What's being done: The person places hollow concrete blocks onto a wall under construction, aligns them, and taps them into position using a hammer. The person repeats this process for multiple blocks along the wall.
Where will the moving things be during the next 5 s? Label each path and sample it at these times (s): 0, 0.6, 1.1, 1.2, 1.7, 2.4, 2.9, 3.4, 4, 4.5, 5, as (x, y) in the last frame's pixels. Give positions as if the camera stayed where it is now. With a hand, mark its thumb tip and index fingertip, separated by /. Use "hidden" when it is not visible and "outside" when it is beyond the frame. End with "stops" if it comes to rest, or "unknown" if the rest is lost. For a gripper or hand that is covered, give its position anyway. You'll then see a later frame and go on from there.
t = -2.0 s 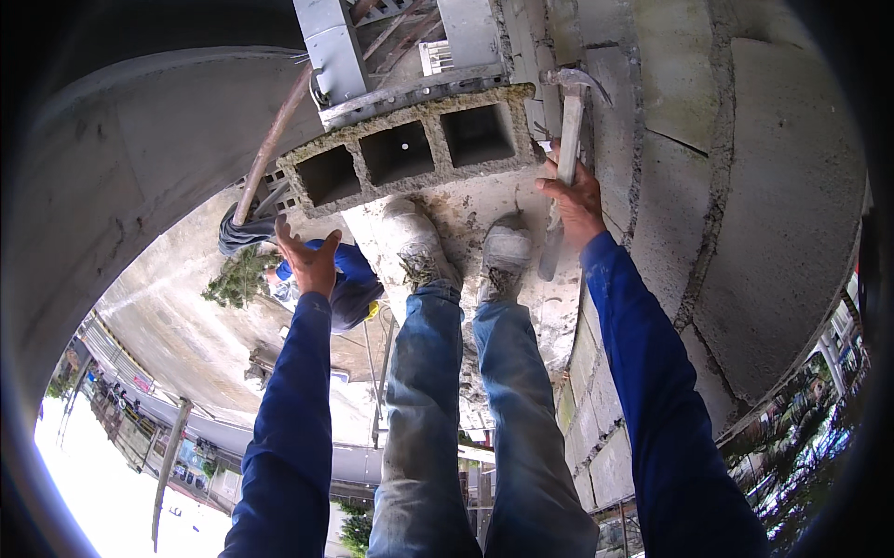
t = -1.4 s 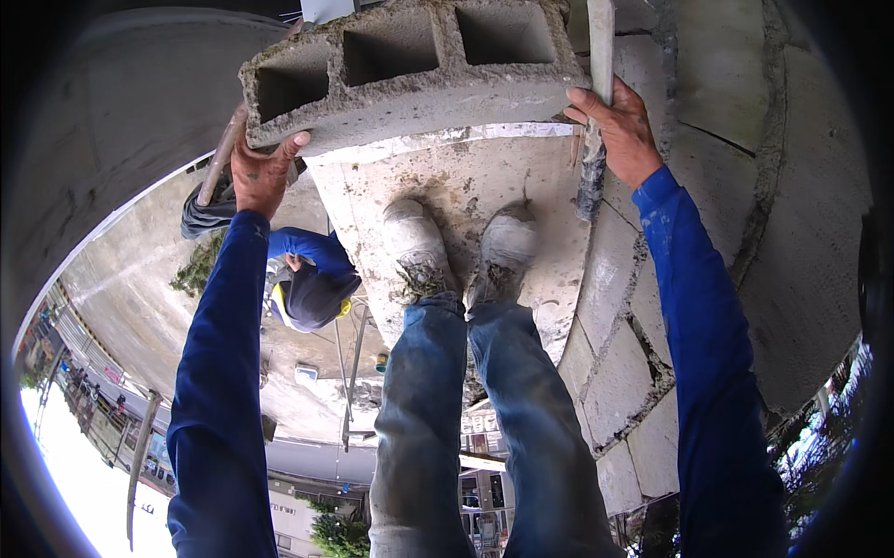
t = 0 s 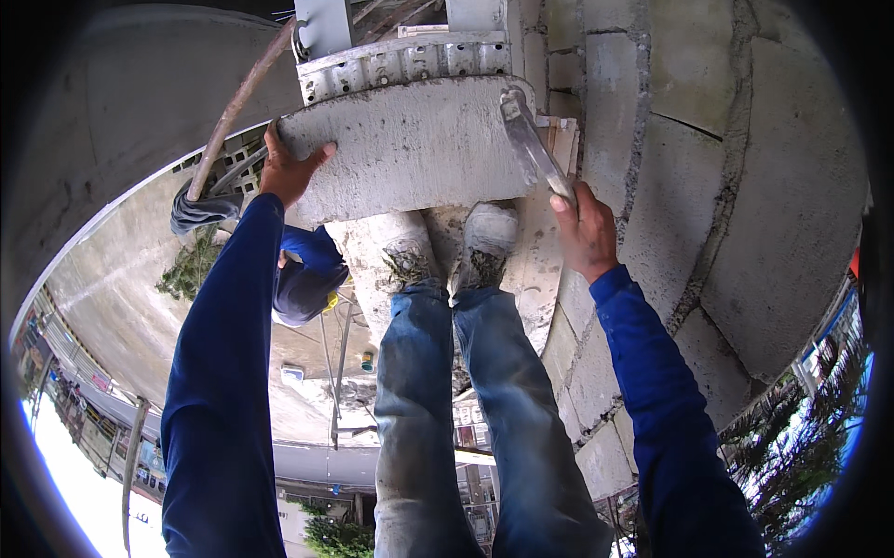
mossy hollow concrete block: (408, 151) (414, 145) (418, 146) (403, 148) (411, 149) (410, 151) (408, 144) (393, 147) (418, 152) (413, 164) (416, 169)
claw hammer with pale handle: (542, 160) (536, 219) (542, 188) (527, 165) (532, 163) (564, 187) (558, 101) (577, 131) (594, 74) (548, 77) (511, 74)
left hand: (335, 145)/(276, 119) (336, 146)/(281, 117) (335, 146)/(278, 115) (330, 150)/(274, 119) (336, 150)/(280, 118) (333, 152)/(279, 122) (317, 118)/(284, 126) (317, 205)/(275, 172) (346, 161)/(353, 102) (351, 182)/(391, 133) (364, 187)/(395, 143)
right hand: (553, 192)/(566, 202) (550, 251)/(566, 251) (551, 220)/(566, 225) (543, 200)/(560, 210) (545, 196)/(564, 207) (560, 220)/(571, 219) (544, 80)/(538, 110) (559, 141)/(551, 147) (614, 112)/(619, 84) (588, 114)/(572, 79) (541, 97)/(535, 86)

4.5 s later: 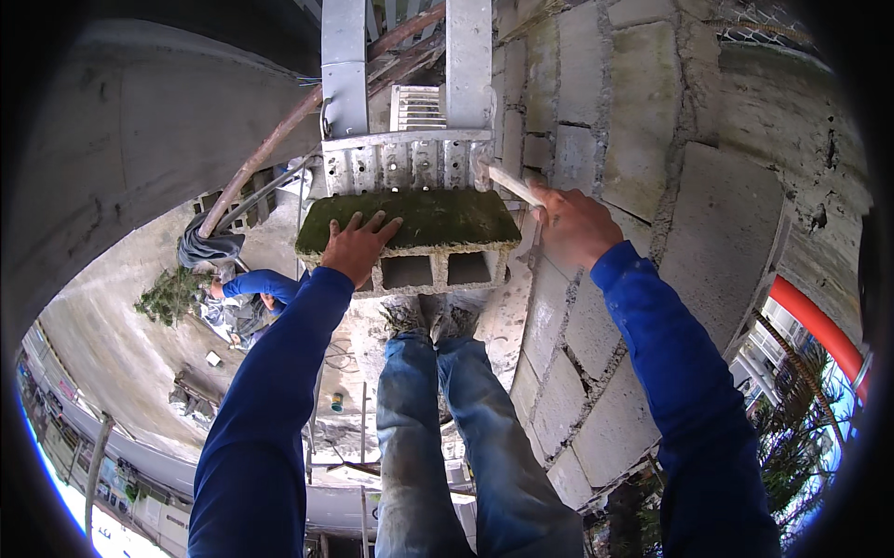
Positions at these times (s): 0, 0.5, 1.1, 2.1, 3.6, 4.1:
claw hammer with pale handle: (520, 190) (493, 177) (515, 171) (535, 325) (509, 187) (484, 138)
left hand: (364, 252)/(398, 216) (374, 257)/(401, 225) (369, 250)/(398, 218) (364, 231)/(398, 201) (363, 240)/(396, 204) (362, 239)/(386, 201)
right hand: (544, 220)/(537, 190) (513, 198)/(510, 186) (541, 214)/(534, 186) (555, 341)/(557, 311) (527, 187)/(527, 179) (512, 172)/(509, 163)

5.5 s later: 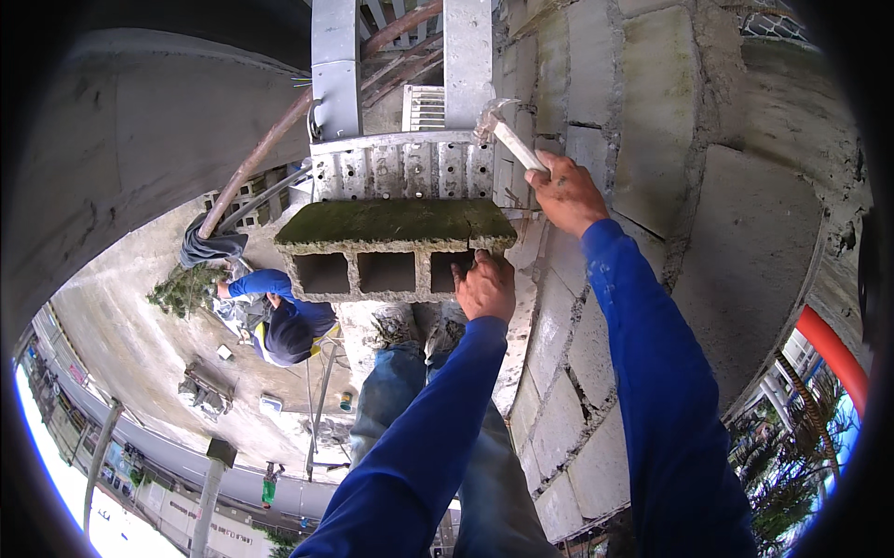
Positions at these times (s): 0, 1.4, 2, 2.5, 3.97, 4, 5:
mossy hollow concrete block: (391, 246) (391, 246) (391, 246) (391, 246) (394, 260) (387, 274) (568, 547)
claw hammer with pale handle: (520, 151) (550, 285) (484, 181) (363, 144) (396, 140) (396, 140) hidden
broken concrete block fragment: (490, 233) (324, 23) (335, 47) stops
left hand: (504, 262)/(488, 263) (338, 38)/(329, 34) (380, 66)/(355, 50) (276, 177)/(260, 166) (325, 305)/(313, 294) (322, 320)/(310, 308) (397, 479)/(444, 446)
right hand: (537, 170)/(544, 154) (542, 307)/(542, 298) (492, 205)/(497, 185) (383, 169)/(374, 156) (407, 293)/(421, 295) (407, 306)/(421, 304) outside

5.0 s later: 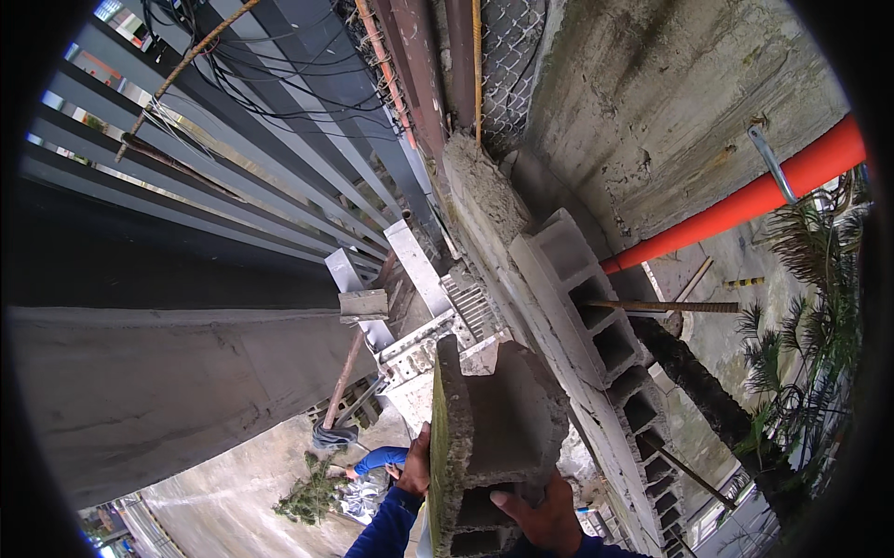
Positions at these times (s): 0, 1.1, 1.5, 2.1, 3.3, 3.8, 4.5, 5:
mossy hollow concrete block: (492, 439) (485, 346) (516, 265) (533, 147) (523, 147) (542, 186) (461, 381) (453, 417)
left hand: (420, 426)/(450, 429) (426, 345)/(455, 348) (451, 272)/(486, 281) (481, 165)/(526, 170) (483, 160)/(517, 167) (453, 208)/(493, 217) (401, 427)/(401, 402) (422, 455)/(420, 440)
right hand: (503, 499)/(522, 464) (515, 401)/(532, 363) (562, 330)/(579, 279) (586, 158)/(588, 123) (579, 166)/(575, 136) (611, 279)/(624, 218) (518, 419)/(505, 404) (498, 433)/(510, 399)

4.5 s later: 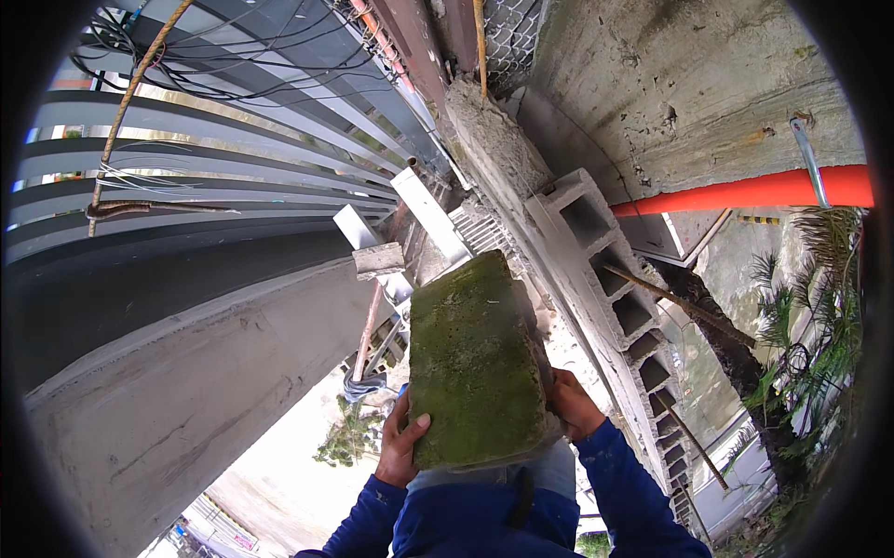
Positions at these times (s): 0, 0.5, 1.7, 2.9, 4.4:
mossy hollow concrete block: (479, 363) (472, 400) (519, 326) outside (522, 81)
left hand: (428, 419)/(425, 387) (449, 446)/(446, 432) (415, 333)/(442, 311) (425, 5)/(490, 8) (469, 95)/(480, 99)
right hand: (535, 392)/(523, 376) (517, 404)/(526, 370) (562, 382)/(573, 349) (659, 31)/outside (564, 70)/(566, 49)

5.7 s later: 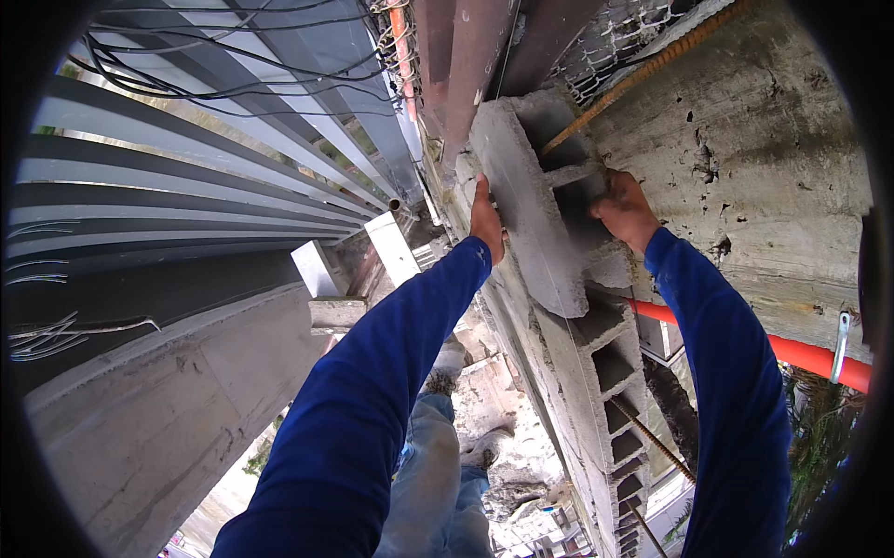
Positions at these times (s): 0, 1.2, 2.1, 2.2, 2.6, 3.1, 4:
mossy hollow concrete block: (552, 199) (553, 207) (545, 209) (535, 204) (533, 203) (526, 204) (540, 205)
left hand: (480, 175)/(497, 193) (492, 203)/(499, 206) (486, 201)/(499, 205) (482, 200)/(496, 204) stops
right hand: (593, 205)/(599, 182) (585, 210)/(591, 193) (585, 210)/(589, 201) (582, 208)/(586, 200) stops

